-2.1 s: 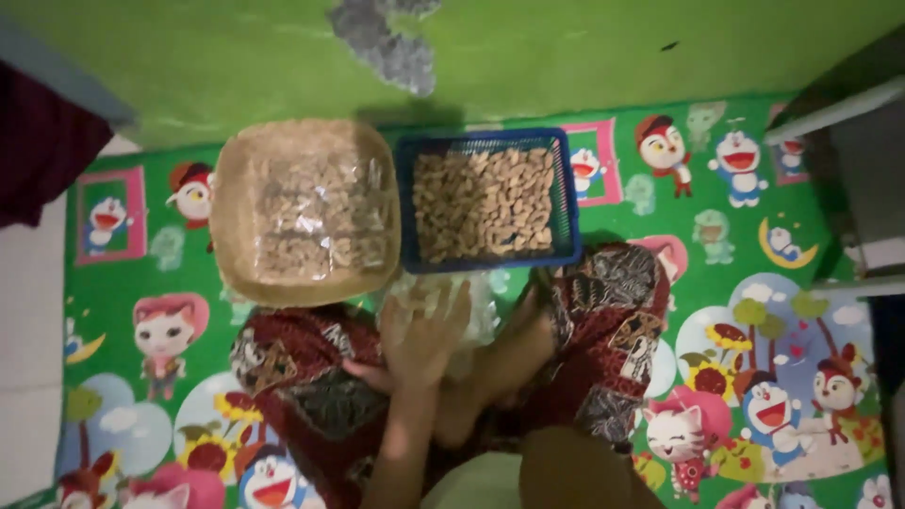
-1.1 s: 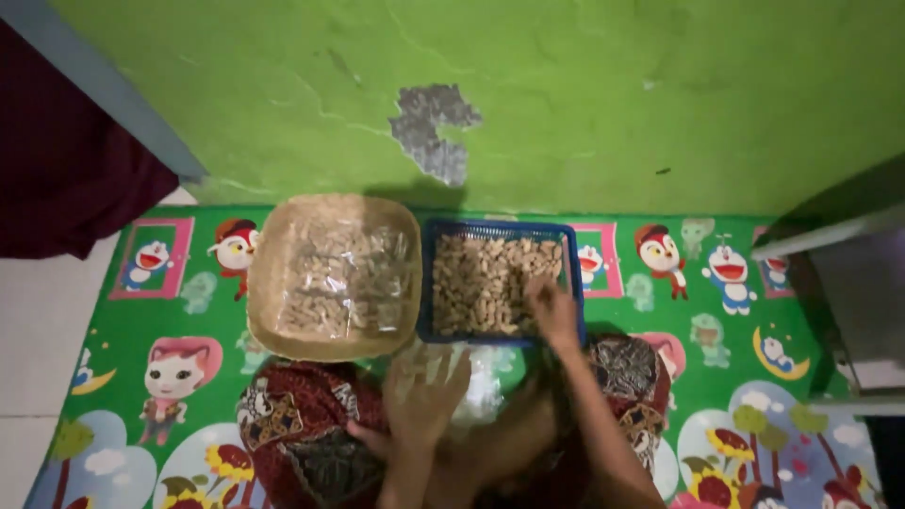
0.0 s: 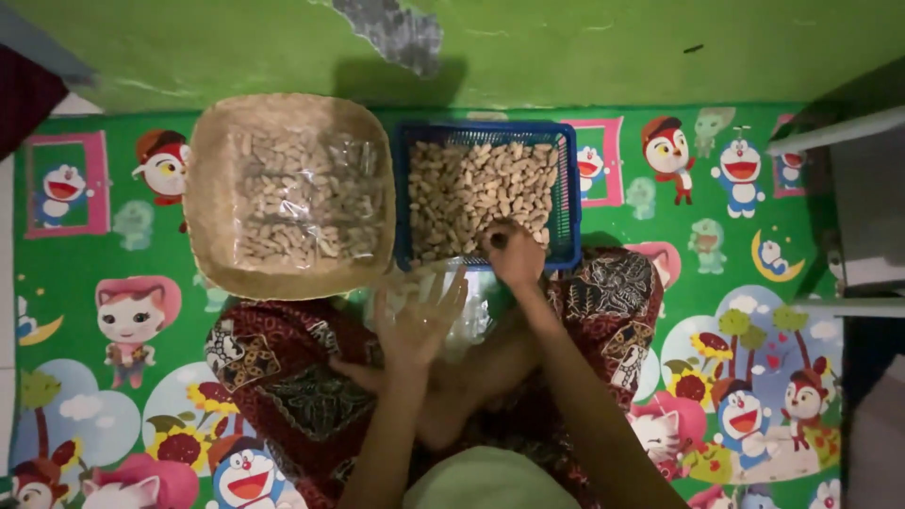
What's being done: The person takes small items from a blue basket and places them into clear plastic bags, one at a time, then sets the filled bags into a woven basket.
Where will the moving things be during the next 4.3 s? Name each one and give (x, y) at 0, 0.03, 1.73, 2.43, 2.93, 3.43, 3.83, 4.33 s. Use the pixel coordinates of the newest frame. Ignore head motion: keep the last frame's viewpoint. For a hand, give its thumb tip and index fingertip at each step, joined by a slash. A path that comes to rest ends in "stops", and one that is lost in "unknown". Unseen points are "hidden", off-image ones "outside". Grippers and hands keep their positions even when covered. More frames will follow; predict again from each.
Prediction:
clear plastic bag with a few peanuts: (421, 301) (420, 301) (410, 294) (409, 313) (401, 341) (421, 330) (423, 324) (389, 315)
left hand: (379, 286)/(409, 271) (378, 285)/(408, 269) (369, 274)/(410, 257) (348, 305)/(388, 277) (293, 382)/(348, 279) (340, 283)/(400, 244) (346, 282)/(405, 244) (297, 361)/(351, 278)
right hand: (482, 239)/(487, 234) (481, 236)/(490, 233) outside unknown

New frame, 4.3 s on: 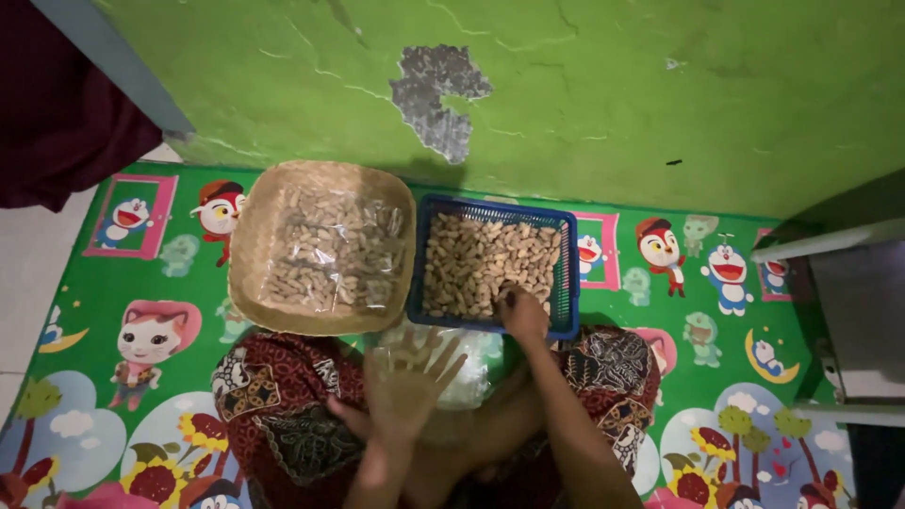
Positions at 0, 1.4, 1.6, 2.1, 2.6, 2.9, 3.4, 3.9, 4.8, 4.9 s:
clear plastic bag with a few peanuts: (416, 368) (405, 368) (408, 364) (409, 361) (413, 362) (414, 362) (433, 372) (438, 388) (427, 382) (429, 382)
left hand: (326, 401)/(387, 329) (359, 352)/(383, 339) (365, 352)/(392, 341) (365, 346)/(396, 339) (370, 349)/(400, 335) (370, 349)/(398, 341) (322, 400)/(383, 320) (369, 343)/(422, 307) (372, 351)/(425, 326) (376, 351)/(424, 332)
right hand: (500, 304)/(503, 294) (481, 306)/(485, 291) (484, 305)/(485, 284) (486, 298)/(493, 281) (492, 291)/(498, 280) (493, 288)/(498, 284) (485, 386)/(482, 365) (510, 414)/(510, 385) outside/(453, 479) (453, 494)/(452, 464)

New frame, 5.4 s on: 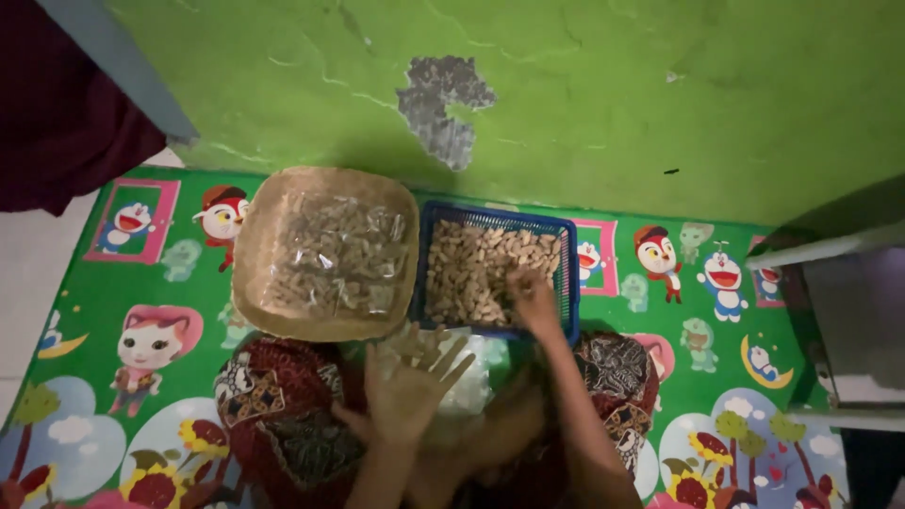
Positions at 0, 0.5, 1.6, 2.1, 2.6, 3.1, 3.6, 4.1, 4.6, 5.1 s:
clear plastic bag with a few peanuts: (417, 365) (424, 357) (443, 399) (442, 401) (426, 373) (424, 363) (441, 386) (447, 399) (455, 411) (448, 403)
left hand: (373, 347)/(412, 333) (379, 335)/(413, 326) (354, 378)/(408, 318) (361, 374)/(402, 320) (365, 351)/(406, 330) (376, 348)/(408, 328) (329, 413)/(382, 330) (338, 407)/(391, 334) (337, 424)/(399, 364) (381, 362)/(430, 331)
right hand: (503, 293)/(499, 282) (475, 311)/(476, 298) (482, 287)/(488, 270) (490, 291)/(496, 282) (473, 455)/(490, 420) (531, 270)/(533, 264) (491, 299)/(489, 286) (500, 291)/(504, 289) (515, 289)/(518, 280) (512, 293)/(517, 283)

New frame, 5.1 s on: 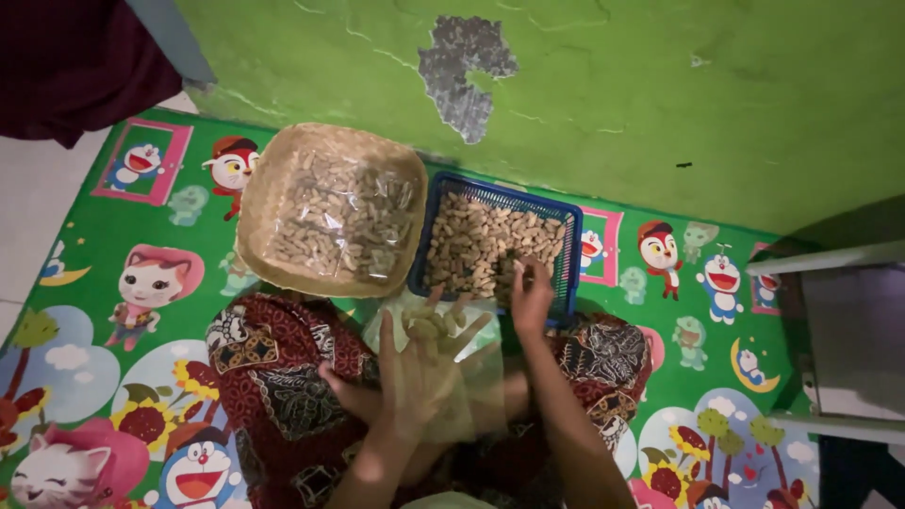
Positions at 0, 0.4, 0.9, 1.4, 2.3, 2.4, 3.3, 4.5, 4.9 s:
clear plastic bag with a few peanuts: (445, 362) (431, 336) (444, 348) (427, 343) (445, 354) (445, 353) (446, 354) (402, 321) (408, 303)
peanut in its shell: hidden hidden hidden (470, 410) (488, 428) (488, 443) (468, 455) hidden hidden
left hand: (384, 315)/(436, 290) (387, 307)/(431, 293) (388, 303)/(435, 288) (386, 309)/(425, 302) (473, 397)/(390, 309) (458, 369)/(399, 301) (378, 304)/(431, 267) (351, 303)/(387, 288) (363, 287)/(390, 281)
right hand: (517, 269)/(523, 260) (522, 342)/(534, 331) (501, 421)/(514, 407) (467, 423)/(475, 411) (479, 432)/(489, 431) (477, 459)/(498, 456) (457, 466)/(477, 467) (554, 250)/(558, 240) (504, 262)/(509, 246)

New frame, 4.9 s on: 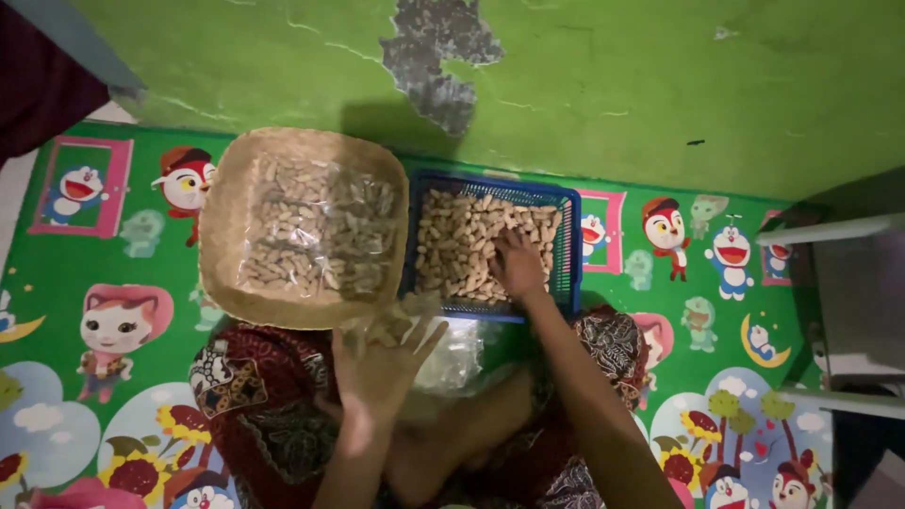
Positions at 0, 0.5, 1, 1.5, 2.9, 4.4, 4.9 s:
clear plastic bag with a few peanuts: (393, 334) (390, 345) (412, 370) (402, 354) (369, 323) (423, 354) (436, 352)
left hand: (342, 324)/(371, 311) (346, 328)/(377, 313) (375, 346)/(395, 334) (405, 345)/(394, 332) (324, 302)/(343, 296) (366, 342)/(415, 321) (378, 334)/(424, 332)
right hand: (493, 260)/(497, 241) (514, 262)/(516, 254) (471, 456)/(484, 450) (440, 369)/(445, 339) (429, 224)/(439, 220) (508, 291)/(509, 272) (525, 271)/(529, 264)

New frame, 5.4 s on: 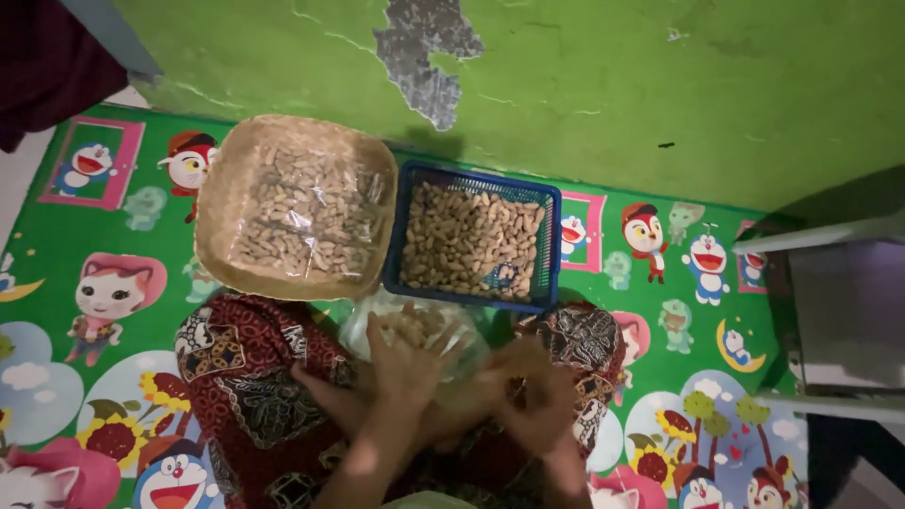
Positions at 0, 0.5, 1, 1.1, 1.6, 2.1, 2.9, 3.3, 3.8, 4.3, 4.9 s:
clear plastic bag with a few peanuts: (412, 334) (411, 339) (415, 344) (414, 344) (419, 345) (408, 333) (385, 330) (374, 333) (377, 337) (390, 339) (399, 342)
left hand: (375, 317)/(407, 305) (378, 327)/(401, 314) (366, 333)/(381, 330) (367, 334)/(385, 329) (375, 334)/(394, 328) (369, 321)/(390, 316) (348, 316)/(374, 311) (335, 319)/(353, 318) (335, 319)/(350, 334) (353, 316)/(373, 341) (361, 312)/(380, 328)
right hand: (493, 376)/(499, 360) (554, 251)/(557, 237) (489, 254)/(488, 227) (494, 245)/(498, 226) (502, 245)/(509, 230) (454, 386)/(443, 361) (434, 252)/(449, 221) (456, 268)/(472, 229) (455, 276)/(458, 258) (460, 299)/(458, 295) (517, 278)/(519, 269)

